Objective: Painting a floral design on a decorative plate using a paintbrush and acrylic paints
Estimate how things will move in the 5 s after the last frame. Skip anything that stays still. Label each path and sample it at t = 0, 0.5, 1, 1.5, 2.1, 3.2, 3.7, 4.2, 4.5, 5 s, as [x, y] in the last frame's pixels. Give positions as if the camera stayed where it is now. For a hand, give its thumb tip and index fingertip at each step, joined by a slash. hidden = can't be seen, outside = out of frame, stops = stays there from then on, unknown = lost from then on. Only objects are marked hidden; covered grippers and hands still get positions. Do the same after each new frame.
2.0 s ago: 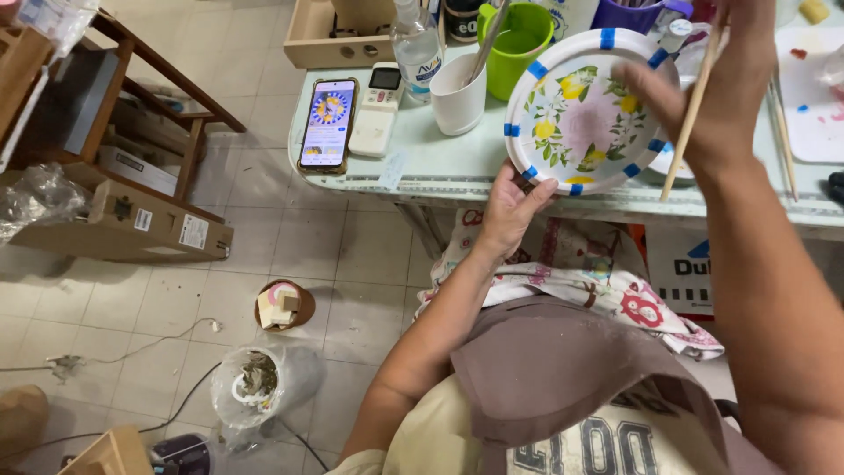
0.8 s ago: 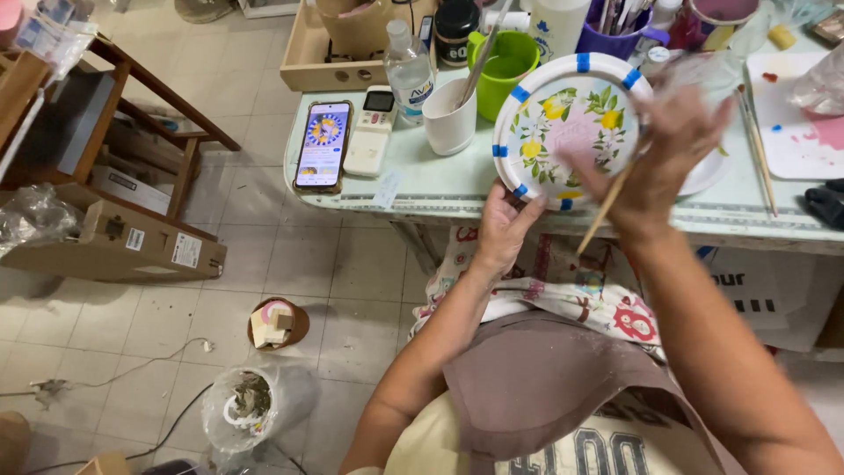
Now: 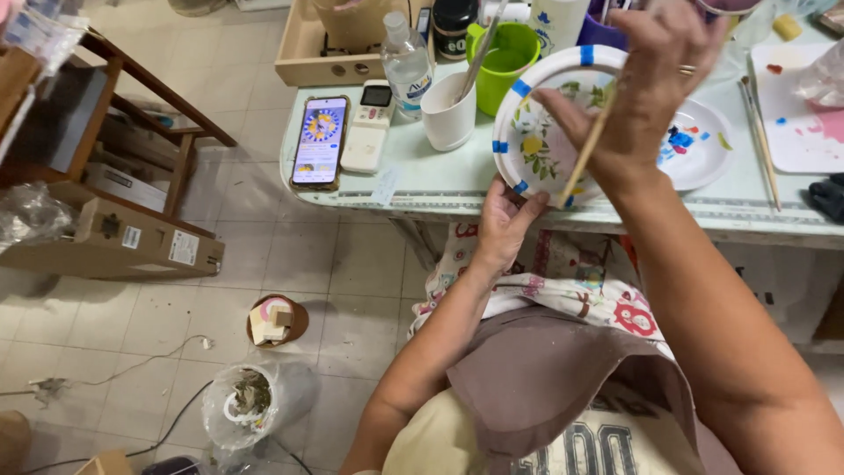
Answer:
lemon-patterned plate with blue stripes: [567, 125] [575, 126] [575, 126] [585, 147] [595, 170] [574, 241] [582, 255] stops
flat paintbrush with wooden handle: [601, 116] [695, 187] [697, 191] [744, 195] [724, 223] [829, 269] [811, 257] [807, 264] [805, 262] [799, 261]
left hand: [544, 198]/[529, 170] [542, 199]/[526, 170] [542, 199]/[526, 169] [545, 215]/[529, 186] [540, 213]/[534, 183] [553, 266]/[535, 224] [557, 282]/[545, 246] stops
right hand: [536, 89]/[616, 21] [613, 177]/[700, 142] [618, 178]/[701, 147] [688, 172]/[732, 134] [654, 203]/[706, 160] [809, 258]/[811, 240] [772, 254]/[766, 254] [759, 257]/[758, 260] [758, 257]/[754, 259] [749, 255]/[742, 256]

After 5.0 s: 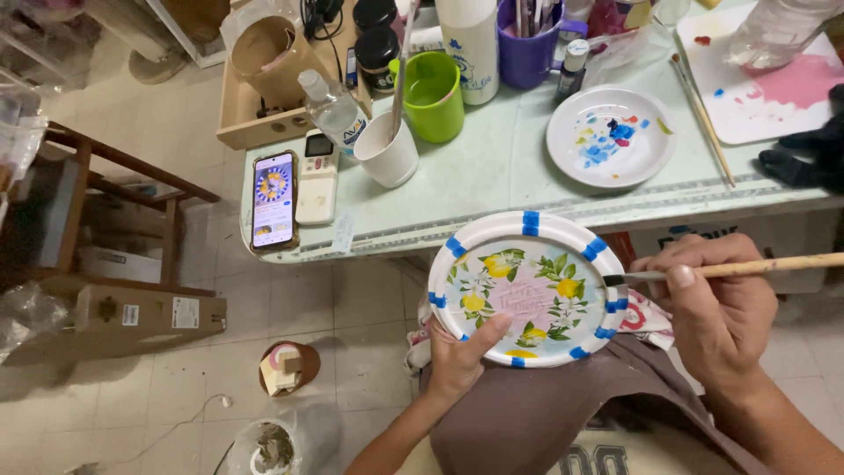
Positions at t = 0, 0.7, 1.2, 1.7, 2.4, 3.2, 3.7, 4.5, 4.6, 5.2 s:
flat paintbrush with wooden handle: [729, 269] [758, 261] [774, 275] [786, 278] [774, 237] [747, 238] [773, 246] [763, 250] [763, 249] [753, 249]
left hand: [508, 320]/[493, 281] [509, 317]/[491, 282] [509, 316]/[492, 276] [506, 316]/[480, 268] [501, 306]/[490, 259] [500, 309]/[494, 262] [495, 306]/[490, 261] stops
right hand: [681, 269]/[676, 269] [695, 264]/[689, 264] [691, 274]/[686, 273] [695, 276]/[687, 276] [683, 261]/[675, 277] [664, 260]/[650, 275] [695, 257]/[690, 280] [668, 259]/[673, 286] [667, 258]/[672, 284] [662, 253]/[666, 279]

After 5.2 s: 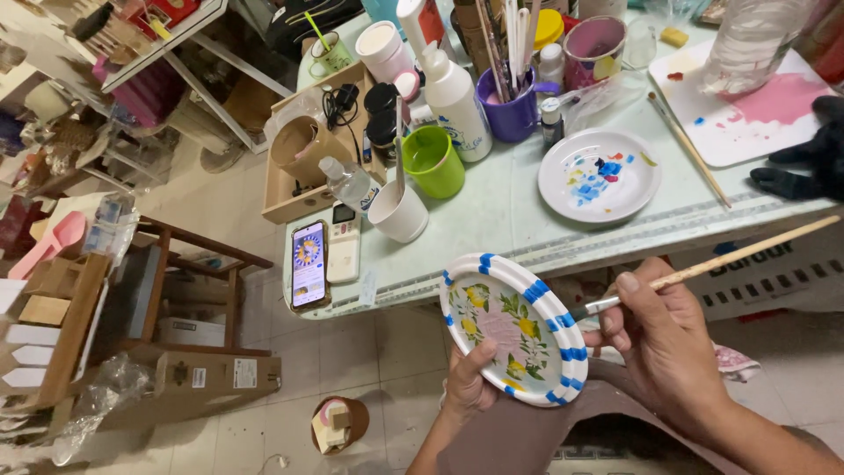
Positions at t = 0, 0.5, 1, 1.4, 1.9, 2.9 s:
flat paintbrush with wooden handle: [704, 267] [711, 322] [698, 362] [700, 366] [685, 394] [665, 399]
left hand: [495, 342]/[486, 297] [491, 344]/[474, 300] [490, 350]/[468, 310] [490, 350]/[466, 312] stops
right hand: [624, 279]/[634, 302] [658, 306]/[664, 322] [634, 329]/[624, 359] [628, 327]/[621, 341] [627, 349]/[610, 365] [609, 353]/[608, 368]

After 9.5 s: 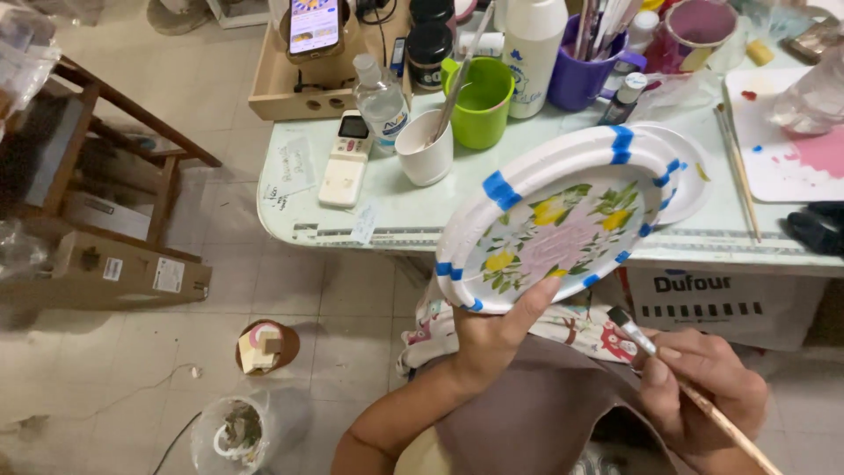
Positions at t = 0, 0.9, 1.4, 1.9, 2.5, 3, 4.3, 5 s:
lemon-patterned plate with blue stripes: [558, 220] [484, 211] [467, 209] [528, 179] [559, 232] [616, 269] [638, 289] [627, 278]
flat paintbrush with wooden handle: [696, 397] [761, 206] [740, 187] [759, 254] [808, 436] [727, 472] [680, 429] [741, 442]
right hand: [649, 364]/[652, 357] [753, 194]/[747, 191] [756, 181]/[730, 198] [754, 280]/[742, 301] outside/[771, 426] [677, 430]/[690, 419] [625, 371]/[631, 364] [681, 394]/[694, 388]

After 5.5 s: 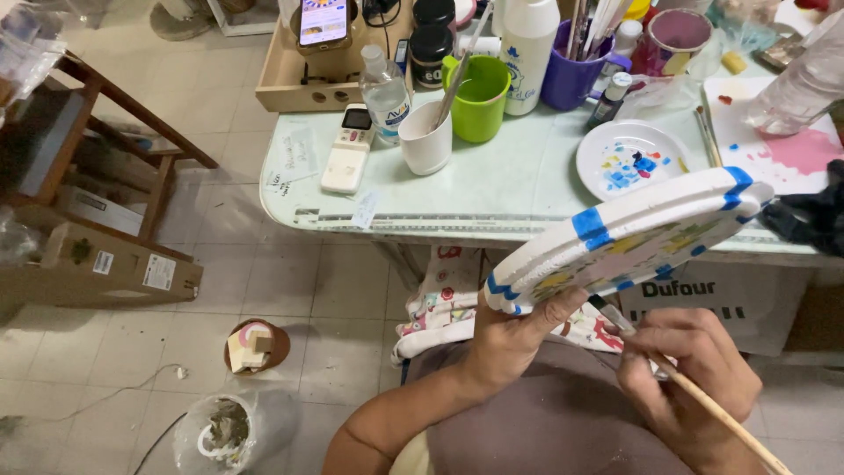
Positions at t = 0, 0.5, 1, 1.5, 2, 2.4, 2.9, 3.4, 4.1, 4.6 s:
lemon-patterned plate with blue stripes: [625, 243] [626, 245] [622, 236] [602, 223] [586, 205] [558, 201] stops
flat paintbrush with wooden handle: [691, 387] [681, 387] [673, 389] [674, 389] [651, 388] [643, 389] [638, 389] stops
left hand: [585, 300]/[579, 262] [585, 297]/[581, 287] [585, 292]/[577, 250] [567, 282]/[557, 242] [560, 276]/[551, 235] [552, 272]/[527, 213] [557, 277]/[533, 217] [557, 277]/[532, 217] [557, 275]/[530, 214] [550, 270]/[521, 208]
right hand: [632, 337]/[633, 340] [623, 329]/[626, 335] [622, 335]/[628, 341] [619, 350]/[628, 349] [603, 341]/[625, 350] [605, 345]/[621, 358] [597, 345]/[612, 354] [593, 354]/[611, 352] [593, 360]/[610, 354] [594, 351]/[610, 357]

